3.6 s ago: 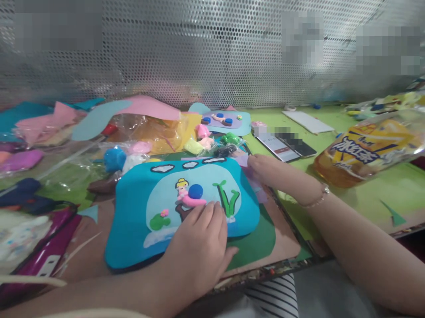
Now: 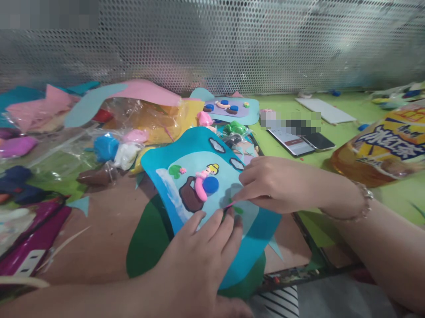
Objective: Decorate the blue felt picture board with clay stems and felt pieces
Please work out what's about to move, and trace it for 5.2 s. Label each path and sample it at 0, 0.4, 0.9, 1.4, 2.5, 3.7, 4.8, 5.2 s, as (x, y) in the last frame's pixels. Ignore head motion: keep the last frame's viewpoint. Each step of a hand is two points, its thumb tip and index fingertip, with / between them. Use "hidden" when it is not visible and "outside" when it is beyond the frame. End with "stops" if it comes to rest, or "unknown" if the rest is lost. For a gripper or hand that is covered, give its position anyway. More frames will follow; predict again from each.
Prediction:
pink plastic sculpting tool: (230, 204) (229, 204) (216, 177) (227, 150) (223, 181) (224, 187) (224, 188) (230, 179)
left hand: (256, 315)/(241, 230) (255, 314)/(242, 231) (255, 316)/(241, 232) (255, 309)/(242, 228) (253, 303)/(238, 231) (254, 304)/(237, 235) (252, 302)/(238, 227) (249, 297)/(232, 223)
right hand: (246, 197)/(236, 205) (246, 195)/(235, 205) (231, 173)/(219, 174) (234, 161)/(227, 160) (222, 188)/(227, 196) (225, 195)/(233, 203) (225, 198)/(231, 205) (228, 190)/(230, 196)

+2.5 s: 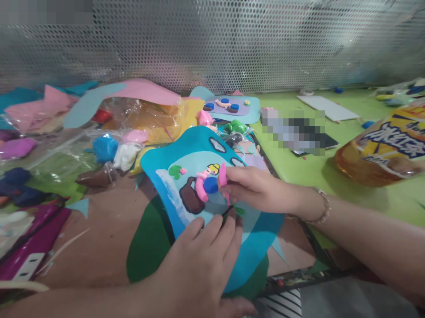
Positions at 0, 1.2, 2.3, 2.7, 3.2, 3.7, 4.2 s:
blue felt picture board: (211, 201) (211, 201) (211, 201) (211, 201) (209, 198) (213, 193) (213, 193)
pink plastic sculpting tool: (224, 182) (225, 188) (226, 188) (232, 179) (231, 176) (227, 165) (237, 143)
left hand: (257, 307)/(240, 232) (257, 307)/(238, 236) (255, 306)/(240, 228) (252, 300)/(233, 224) (189, 235)/(196, 207) (210, 227)/(193, 192) (208, 223)/(188, 183)
right hand: (223, 189)/(229, 197) (226, 197)/(235, 204) (227, 199)/(233, 207) (230, 191)/(232, 198) (229, 187)/(234, 195) (234, 169)/(223, 168) (237, 158)/(238, 147)

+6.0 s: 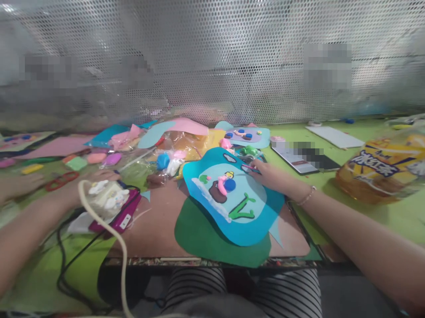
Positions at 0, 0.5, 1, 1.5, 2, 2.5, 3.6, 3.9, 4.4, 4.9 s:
dark blue hot glue gun: hidden hidden (127, 186) (165, 200) (185, 201) (188, 205) (189, 197) (190, 208) (194, 205) (184, 215)

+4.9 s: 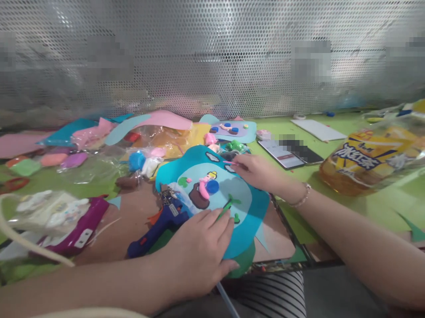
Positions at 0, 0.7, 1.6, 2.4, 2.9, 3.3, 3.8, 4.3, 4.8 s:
pink plastic sculpting tool: (230, 164) (229, 184) (226, 190) (230, 193) (229, 193) (230, 191) (230, 195) (230, 183) (232, 179)
left hand: (240, 265)/(236, 224) (239, 280)/(233, 239) (239, 294)/(238, 232) (237, 292)/(233, 222) (239, 290)/(234, 225) (238, 292)/(233, 223) (239, 292)/(233, 225) (239, 294)/(234, 224) (241, 289)/(228, 220)
right hand: (233, 167)/(237, 173) (223, 192)/(225, 199) (221, 203)/(222, 208) (224, 207)/(226, 213) (224, 208)/(224, 213) (224, 210)/(226, 213) (222, 210)/(222, 215) (222, 189)/(228, 200) (224, 180)/(230, 194)

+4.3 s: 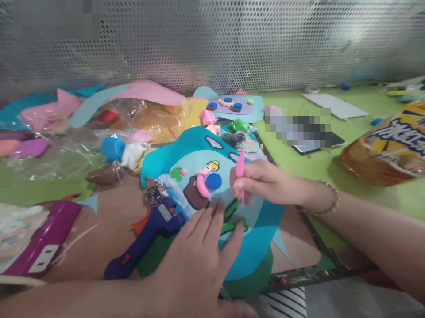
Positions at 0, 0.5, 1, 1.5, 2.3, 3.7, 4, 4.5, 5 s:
pink plastic sculpting tool: (241, 178) (244, 173) (242, 175) (241, 180) (234, 210) (241, 178) (241, 185) (237, 190) (236, 193)
left hand: outside/(243, 225) (261, 314)/(234, 219) (258, 303)/(235, 216) (254, 297)/(241, 240) (253, 310)/(265, 269) (252, 310)/(238, 223) (254, 302)/(238, 221) (259, 305)/(243, 233) (258, 305)/(241, 234)
right hand: (231, 188)/(237, 199) (234, 176)/(240, 192) (232, 180)/(239, 194) (232, 192)/(239, 197) (225, 228)/(226, 230) (230, 187)/(239, 195) (231, 204)/(239, 208) (226, 205)/(228, 207) (225, 207)/(227, 211)

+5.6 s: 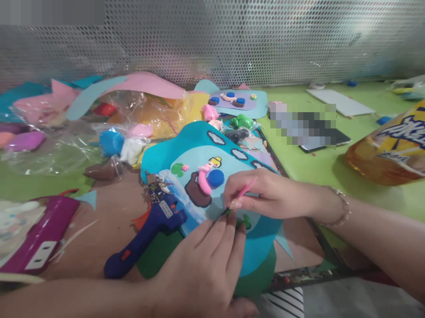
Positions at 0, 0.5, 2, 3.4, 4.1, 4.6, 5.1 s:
pink plastic sculpting tool: (243, 192) (240, 174) (231, 187) (233, 184) (232, 186) (235, 173) (233, 185)
left hand: (259, 303)/(243, 232) (261, 305)/(243, 233) (261, 302)/(243, 232) (250, 305)/(245, 231) (254, 306)/(246, 232) (254, 306)/(246, 230) (259, 301)/(243, 232)
right hand: (231, 207)/(231, 212) (233, 175)/(219, 161) (228, 201)/(228, 210) (233, 197)/(230, 202) (234, 194)/(231, 202) (232, 185)/(234, 190) (232, 198)/(229, 203)

